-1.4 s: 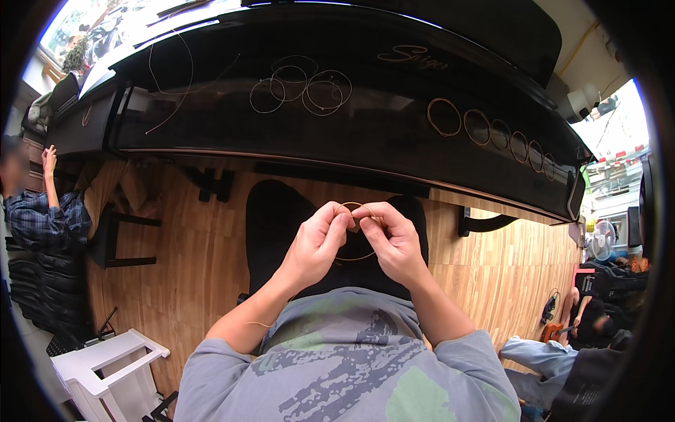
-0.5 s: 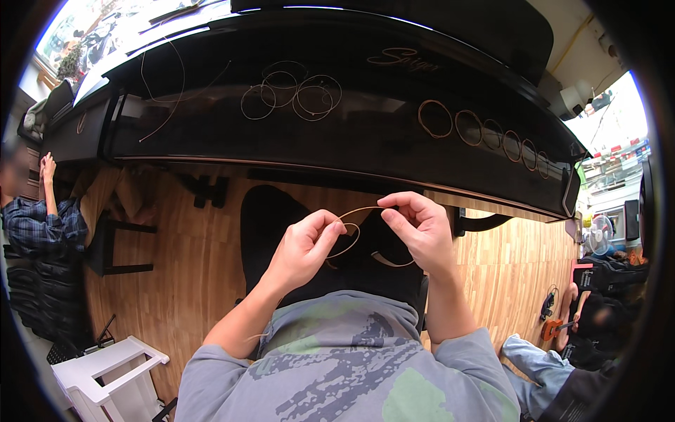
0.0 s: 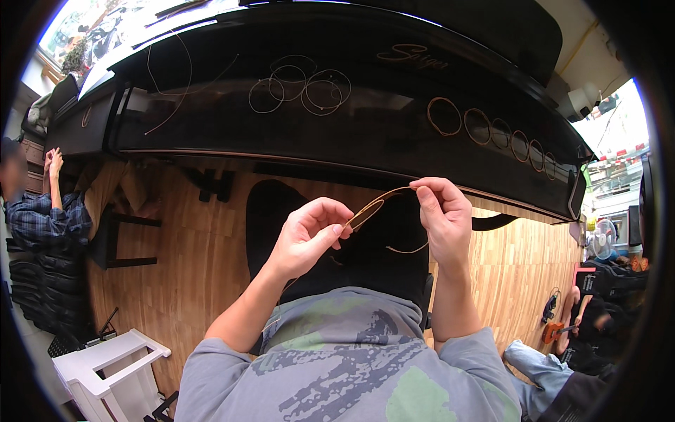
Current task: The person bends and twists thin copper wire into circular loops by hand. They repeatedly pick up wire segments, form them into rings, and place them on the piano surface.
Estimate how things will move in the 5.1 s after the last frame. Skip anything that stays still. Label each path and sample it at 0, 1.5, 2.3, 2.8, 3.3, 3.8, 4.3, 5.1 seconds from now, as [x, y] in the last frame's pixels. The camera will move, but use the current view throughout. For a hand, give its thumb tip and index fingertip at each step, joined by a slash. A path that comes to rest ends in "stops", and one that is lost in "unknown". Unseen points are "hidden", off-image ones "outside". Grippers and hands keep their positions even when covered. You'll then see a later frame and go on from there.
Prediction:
thin copper wire: [374, 204] [366, 198] [388, 193] [365, 233] [340, 229] [260, 207] [234, 220] [164, 49]
left hand: [341, 227]/[348, 216] [290, 231]/[280, 240] [354, 247]/[368, 219] [364, 219]/[355, 229] [300, 238]/[285, 248] [215, 211]/[216, 217] [204, 223]/[207, 226] [128, 151]/[136, 160]
right hand: [421, 190]/[414, 187] [426, 225]/[414, 203] [415, 225]/[394, 215] [376, 250]/[358, 236] [385, 242]/[400, 258] [375, 247]/[363, 193] [260, 251]/[226, 161] outside

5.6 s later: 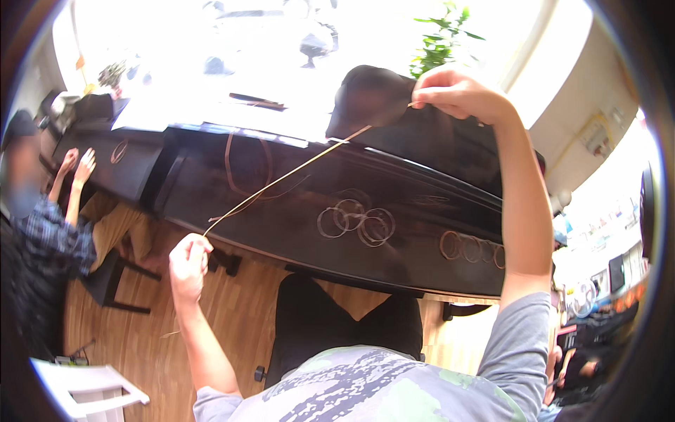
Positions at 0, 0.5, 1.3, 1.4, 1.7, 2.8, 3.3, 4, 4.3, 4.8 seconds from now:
thin copper wire: [287, 175] [261, 179] [271, 333] [247, 313] [251, 266] [279, 160] [245, 147] [253, 189] stops
left hand: [200, 238]/[208, 250] [201, 245]/[210, 246] [263, 257]/[272, 202] [252, 257]/[263, 200] [254, 225]/[279, 196] [278, 152]/[277, 156] [241, 138]/[239, 143] [344, 263]/[347, 261] [418, 276]/[420, 273] [443, 248]/[444, 242]
right hand: [422, 96]/[424, 107] [428, 229]/[426, 226] [294, 235]/[282, 201] [276, 241]/[273, 194] [276, 209]/[290, 204] [299, 80]/[304, 77] [288, 75]/[290, 75] [364, 301]/[362, 296] [419, 292]/[420, 290] [463, 262]/[464, 258]

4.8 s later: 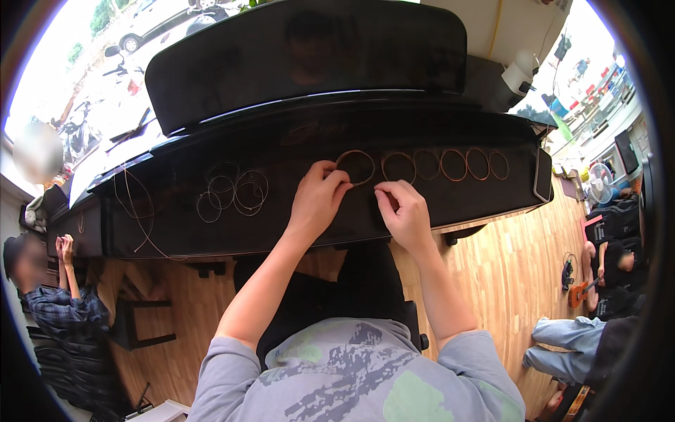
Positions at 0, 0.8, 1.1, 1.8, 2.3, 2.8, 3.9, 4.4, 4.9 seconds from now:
coiled copper wire: [355, 168] [326, 169] [325, 169] [292, 204] [271, 236] [254, 244] [280, 240] [279, 245] [286, 230]
left hand: [346, 185]/[344, 177] [310, 162]/[308, 163] [308, 160]/[307, 161] [266, 191]/[278, 194] [249, 225]/[260, 225] [235, 231]/[246, 231] [257, 229]/[268, 228] [257, 234]/[266, 231] [279, 249]/[278, 227]
right hand: [380, 194]/[380, 188] [337, 151]/[340, 150] [339, 151]/[341, 149] [329, 204]/[322, 187] [299, 237]/[295, 226] [285, 250]/[288, 238] [309, 259]/[297, 246] [302, 267]/[298, 259] [311, 244]/[312, 240]

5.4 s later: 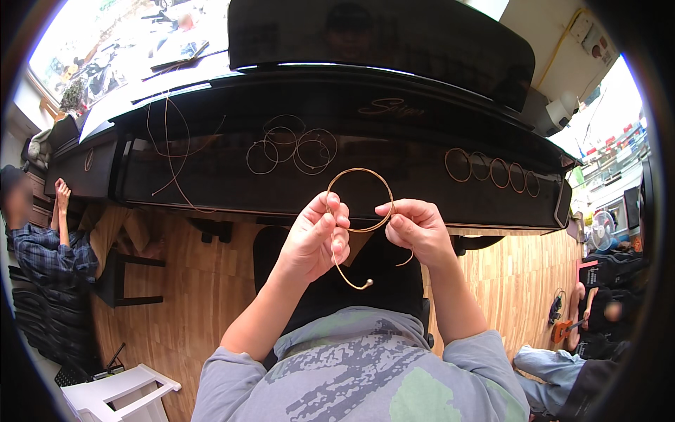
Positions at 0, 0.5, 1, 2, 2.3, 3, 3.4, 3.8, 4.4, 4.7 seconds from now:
coiled copper wire: [360, 199] [359, 203] [348, 200] [369, 220] [367, 220] [362, 236] [344, 222] [342, 219] [339, 218] [345, 220]
left hand: [325, 213]/[333, 206] [334, 214]/[332, 211] [333, 207]/[337, 190] [350, 217]/[359, 207] [338, 214]/[344, 200] [331, 210]/[358, 224] [312, 197]/[329, 211] [307, 198]/[323, 211] [303, 200]/[321, 209] [310, 201]/[327, 212]
right hand: [392, 220]/[378, 210] [376, 237]/[375, 214] [390, 239]/[385, 227] [386, 226]/[398, 194] [392, 220]/[379, 216] [385, 219]/[370, 209] [362, 263]/[351, 241] [354, 247]/[357, 212] [367, 246]/[362, 244] [374, 238]/[370, 237]

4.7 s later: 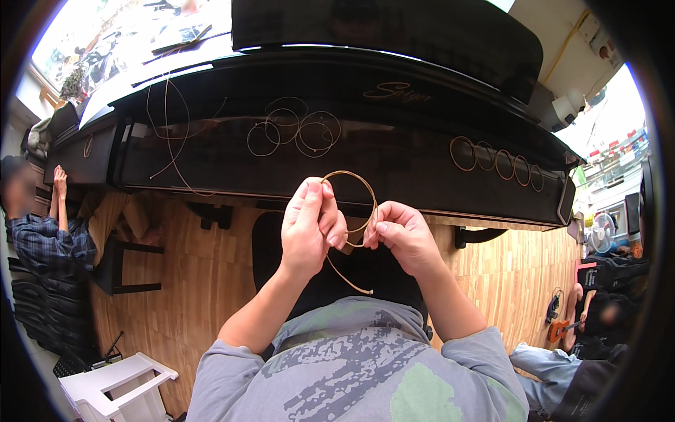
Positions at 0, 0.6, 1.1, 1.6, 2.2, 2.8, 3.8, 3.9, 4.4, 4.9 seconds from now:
coiled copper wire: [348, 203] [365, 218] [368, 216] [370, 223] [371, 222] [379, 223] [368, 227] [368, 227] [368, 234] [365, 233]
left hand: [312, 182]/[329, 194] [338, 193]/[351, 206] [345, 199]/[359, 210] [355, 228]/[376, 230] [366, 231]/[376, 237] [339, 222]/[362, 236] [337, 215]/[370, 202] [335, 217]/[366, 197] [334, 217]/[356, 215] [347, 211]/[343, 213]
right hand: [377, 222]/[373, 222] [381, 209]/[372, 208] [391, 211]/[393, 183] [390, 222]/[377, 202] [387, 223]/[383, 212] [394, 209]/[397, 202] [384, 230]/[378, 207] [381, 229]/[384, 192] [383, 213]/[386, 207] [389, 218]/[385, 216]

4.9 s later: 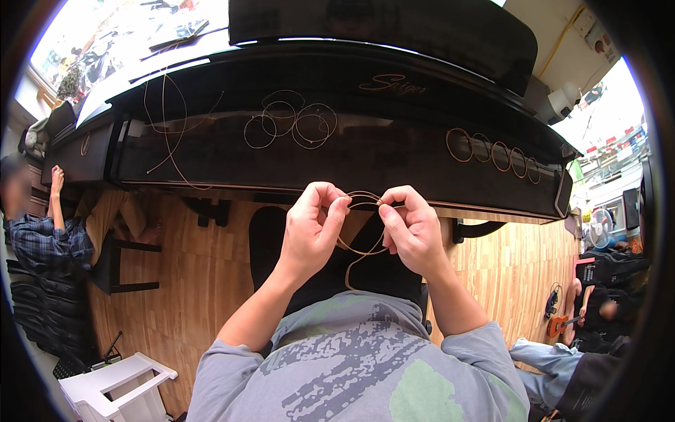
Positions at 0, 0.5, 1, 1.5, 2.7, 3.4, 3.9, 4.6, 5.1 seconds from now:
coiled copper wire: [362, 223] [362, 233] [363, 220] [370, 220] [402, 242] [374, 264] [370, 272] [370, 266] [354, 274]
left hand: [344, 200]/[340, 202] [342, 203]/[335, 227] [310, 198]/[312, 232] [305, 215]/[313, 233] [314, 260]/[318, 234] [359, 274]/[364, 273] [355, 264]/[358, 257] [354, 287]/[356, 274] [351, 298]/[346, 290]
right hand: [385, 207]/[381, 205] [390, 200]/[371, 210] [415, 193]/[408, 201] [422, 190]/[415, 199] [429, 217]/[426, 221] [367, 267]/[368, 250] [376, 264]/[373, 262] [370, 236]/[367, 238] [351, 256]/[343, 255]

